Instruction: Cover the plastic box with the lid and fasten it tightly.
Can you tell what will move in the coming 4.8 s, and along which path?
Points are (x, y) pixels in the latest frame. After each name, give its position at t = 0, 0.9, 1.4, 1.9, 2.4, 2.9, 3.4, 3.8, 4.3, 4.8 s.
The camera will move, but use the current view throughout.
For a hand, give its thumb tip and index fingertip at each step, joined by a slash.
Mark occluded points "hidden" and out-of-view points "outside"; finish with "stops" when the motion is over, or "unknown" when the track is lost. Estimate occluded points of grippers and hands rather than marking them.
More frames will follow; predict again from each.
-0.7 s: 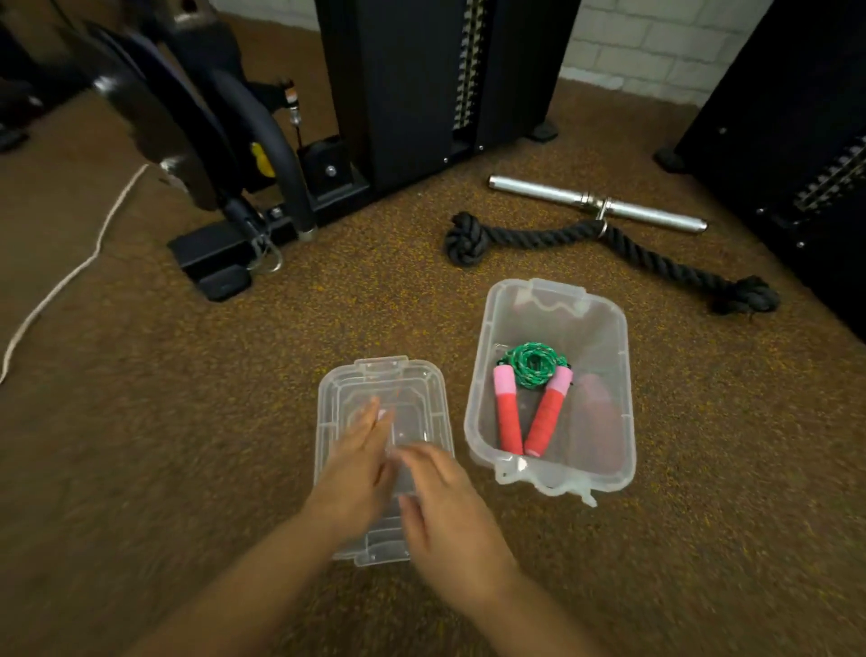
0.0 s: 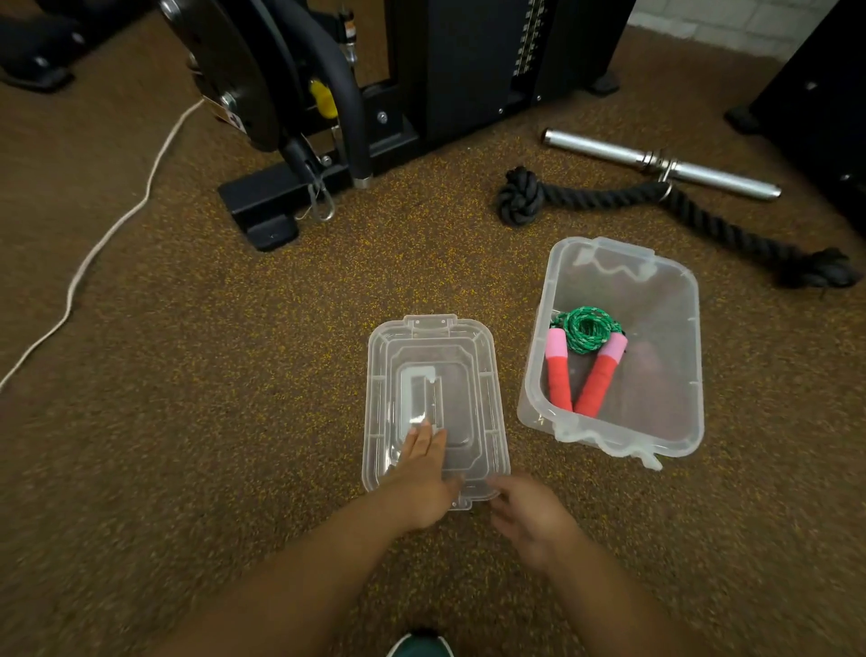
clear plastic lid with white handle: (433, 406) (428, 323) (597, 308) (677, 304) (673, 330) (691, 327) (686, 327) (670, 332) (651, 337) (653, 346)
clear plastic box with latches: (616, 350) (616, 350) (616, 350) (616, 350) (616, 350) (616, 350) (622, 349) (640, 349) (629, 351) (630, 358)
left hand: (464, 473)/(442, 421) (378, 348)/(374, 326) (517, 367)/(519, 314) (573, 332)/(596, 305) (573, 359)/(590, 329) (578, 354)/(599, 337) (577, 359)/(599, 338) (571, 364)/(598, 343) (558, 373)/(564, 346) (558, 388)/(550, 374)
right hand: (482, 480)/(477, 466) (504, 389)/(524, 352) (661, 379)/(663, 351) (721, 374)/(714, 357) (734, 397)/(722, 381) (666, 467)/(652, 475) (613, 483)/(603, 476) (727, 434)/(715, 422) (697, 430)/(708, 416) (695, 435)/(706, 431)

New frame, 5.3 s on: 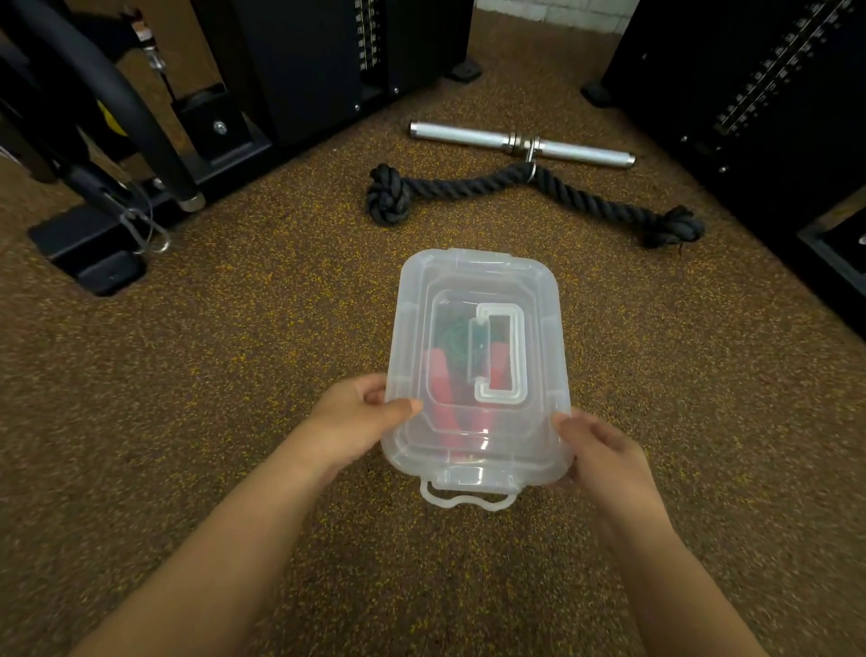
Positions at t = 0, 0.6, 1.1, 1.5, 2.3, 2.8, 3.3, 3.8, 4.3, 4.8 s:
left hand: (416, 405)/(415, 386) (455, 237)/(425, 247) (465, 237)/(420, 243) (486, 245)/(437, 250) (482, 261)/(472, 242) (482, 262)/(471, 246) (469, 435)/(476, 395) (444, 518)/(488, 425) (435, 472)/(487, 420) (445, 462)/(487, 421)
right hand: (558, 419)/(554, 410) (546, 328)/(542, 328) (550, 332)/(547, 322) (549, 334)/(540, 328) (504, 263)/(508, 241) (513, 264)/(516, 246) (525, 392)/(519, 356) (524, 465)/(502, 478) (509, 537)/(508, 462) (518, 520)/(502, 470)

